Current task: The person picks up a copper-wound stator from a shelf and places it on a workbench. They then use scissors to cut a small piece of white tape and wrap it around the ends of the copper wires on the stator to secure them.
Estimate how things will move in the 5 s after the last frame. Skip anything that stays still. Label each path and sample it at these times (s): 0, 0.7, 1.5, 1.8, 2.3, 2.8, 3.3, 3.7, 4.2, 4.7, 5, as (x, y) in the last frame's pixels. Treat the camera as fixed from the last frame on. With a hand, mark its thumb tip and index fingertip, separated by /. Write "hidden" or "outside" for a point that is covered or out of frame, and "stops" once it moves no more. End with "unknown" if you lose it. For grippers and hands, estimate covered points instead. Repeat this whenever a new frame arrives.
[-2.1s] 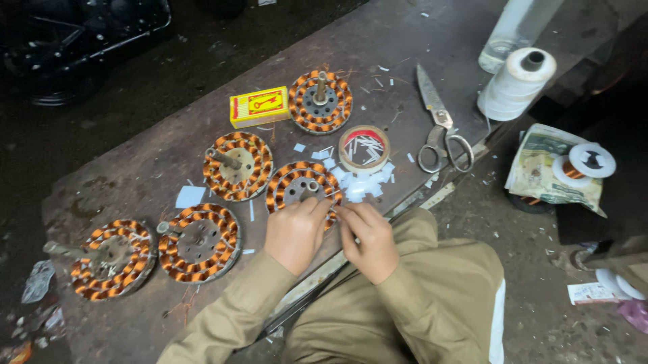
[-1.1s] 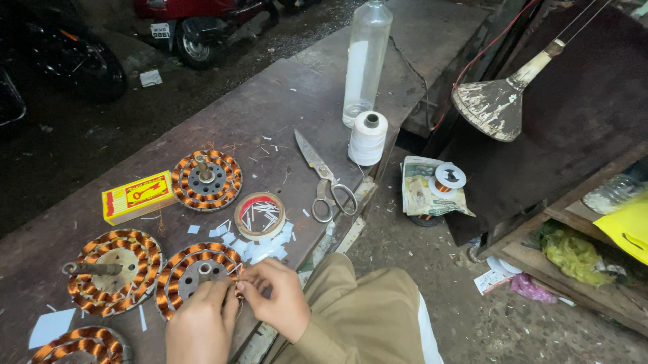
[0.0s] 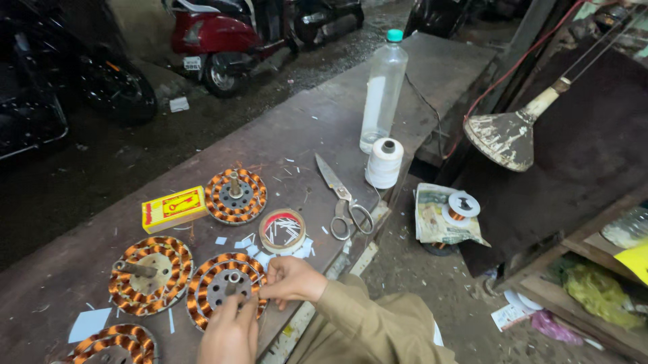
copper-wound stator: (227, 291) (221, 292) (224, 289) (219, 292) (217, 291) (217, 294) (216, 286) (214, 285) (221, 295) stops
left hand: (254, 318)/(255, 294) (250, 317)/(249, 296) (257, 320)/(248, 293) (250, 321)/(234, 291) (241, 314)/(232, 305) (240, 317)/(234, 313) (244, 311)/(237, 302) (241, 307)/(234, 298) outside/(182, 351) outside outside
right hand: (259, 293)/(274, 285) (268, 290)/(272, 285) (273, 290)/(270, 273) (262, 293)/(261, 263) (266, 295)/(268, 278) (258, 302)/(263, 277) (267, 290)/(268, 266) (263, 289)/(265, 264) (326, 279)/(307, 260) (327, 286)/(306, 266) (330, 282)/(313, 269)

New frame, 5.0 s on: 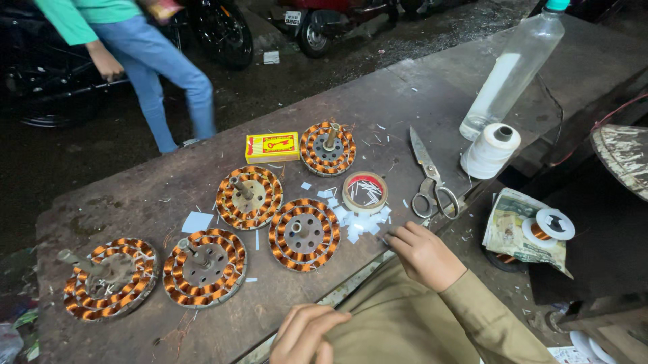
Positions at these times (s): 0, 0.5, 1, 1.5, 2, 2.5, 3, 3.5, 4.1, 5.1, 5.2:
small white tape piece: hidden (370, 274) (369, 305) (370, 310) (368, 308) (376, 319) (366, 315) (350, 292) (327, 253) (326, 265) (327, 268)
left hand: (324, 342)/(339, 314) (355, 298)/(357, 280) (359, 308)/(361, 294) (359, 313)/(360, 305) (359, 311)/(359, 300) (366, 315)/(365, 312) (354, 310)/(352, 307) (341, 285)/(351, 285) (320, 256)/(316, 246) (324, 272)/(321, 267) (325, 277)/(322, 271)
right hand: (402, 256)/(388, 238) (378, 284)/(376, 268) (378, 317)/(379, 301) (378, 319)/(374, 308) (375, 315)/(381, 306) (379, 326)/(384, 318) (368, 326)/(370, 312) (361, 296)/(360, 287) (332, 257)/(330, 250) (322, 271)/(328, 257) (324, 273)/(332, 256)

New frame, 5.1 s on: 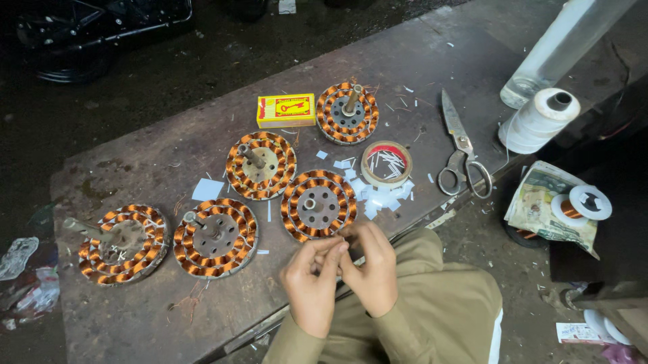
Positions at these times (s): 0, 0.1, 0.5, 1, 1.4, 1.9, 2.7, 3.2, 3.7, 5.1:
left hand: (341, 247)/(338, 241) (342, 252)/(338, 245) (348, 254)/(344, 247) (344, 248)/(342, 241) (349, 262)/(346, 259) (348, 261)/(344, 256) (351, 254)/(346, 243) (341, 252)/(346, 233) (338, 245)/(343, 228) (334, 242)/(341, 223)
right hand: (339, 246)/(345, 232) (341, 248)/(349, 231) (350, 255)/(357, 241) (354, 254)/(368, 247) (344, 260)/(365, 249) (351, 262)/(362, 244) (354, 262)/(369, 244) (354, 248)/(364, 229) (350, 240)/(361, 227) (347, 226)/(369, 219)

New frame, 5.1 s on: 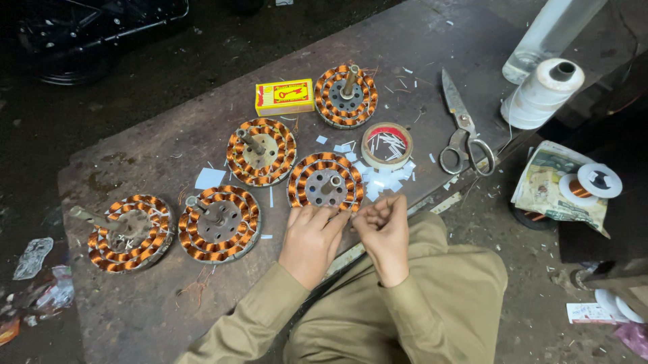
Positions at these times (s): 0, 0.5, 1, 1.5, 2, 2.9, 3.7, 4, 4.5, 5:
left hand: (340, 231)/(347, 211) (342, 222)/(349, 209) (351, 212)/(350, 209) (351, 210)/(352, 208) (349, 211)/(350, 208) (338, 212)/(339, 205) (335, 212)/(334, 204) (333, 222)/(331, 200) (307, 276)/(306, 269) (342, 284)/(339, 271)
right hand: (354, 215)/(376, 208) (356, 212)/(377, 205) (358, 212)/(377, 203) (364, 213)/(379, 203) (364, 212)/(379, 205) (345, 211)/(364, 187) (339, 213)/(356, 177) (351, 216)/(366, 182) (419, 196)/(419, 186) (432, 198)/(418, 172)

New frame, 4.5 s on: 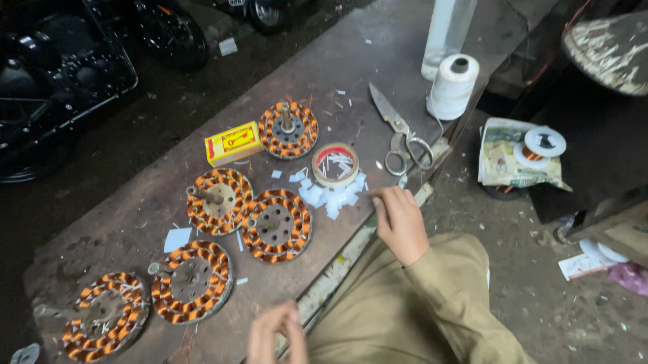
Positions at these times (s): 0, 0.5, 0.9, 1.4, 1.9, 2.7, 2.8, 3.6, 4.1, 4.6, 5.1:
small white tape piece: hidden hidden hidden hidden (364, 287) (360, 287) (361, 286) (355, 276) (345, 246) (312, 228) (307, 234)
left hand: (293, 310)/(289, 304) (332, 307)/(326, 295) (344, 311)/(339, 298) (354, 307)/(350, 293) (357, 293)/(357, 279) (355, 290)/(357, 277) (357, 289)/(358, 276) (348, 277)/(347, 275) (320, 259)/(314, 251) (309, 260)/(304, 252) (351, 256)/(343, 254)
right hand: (377, 204)/(374, 196) (390, 202)/(370, 182) (398, 204)/(368, 181) (399, 197)/(395, 187) (365, 300)/(368, 295) (367, 298)/(363, 284) (366, 296)/(363, 283) (360, 278)/(362, 275) (355, 248)/(354, 246) (321, 225)/(315, 220) (316, 235)/(312, 228)

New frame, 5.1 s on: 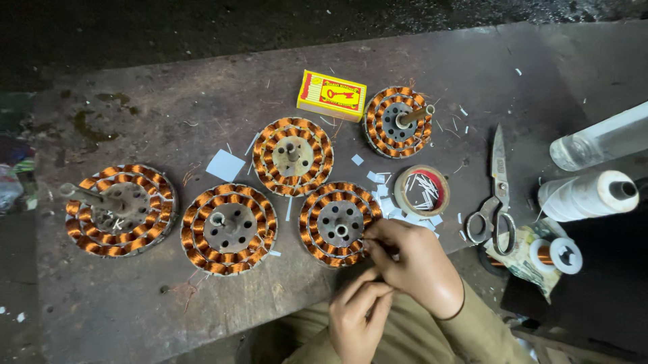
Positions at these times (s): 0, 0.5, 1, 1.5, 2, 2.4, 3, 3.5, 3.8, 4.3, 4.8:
copper-wound stator: (340, 223) (340, 223) (340, 223) (349, 218) (349, 219) (348, 219) (347, 217) (347, 217) (346, 218) (346, 216) (342, 211)
left hand: (392, 290)/(387, 284) (404, 298)/(402, 294) (404, 296)/(402, 294) (364, 274)/(358, 239) (360, 267)/(357, 239) (359, 267)/(357, 238) (364, 261)/(368, 240) (363, 262)/(372, 241) (369, 266)/(371, 240) (363, 239)/(363, 230) (365, 232)/(363, 225)
right hand: (370, 247)/(370, 238) (384, 253)/(386, 242) (383, 250)/(381, 233) (381, 248)/(379, 231) (380, 252)/(384, 240) (377, 249)/(381, 242) (386, 240)/(386, 228) (388, 238)/(386, 222) (385, 238)/(385, 225) (385, 233)/(384, 220) (377, 228)/(374, 215)

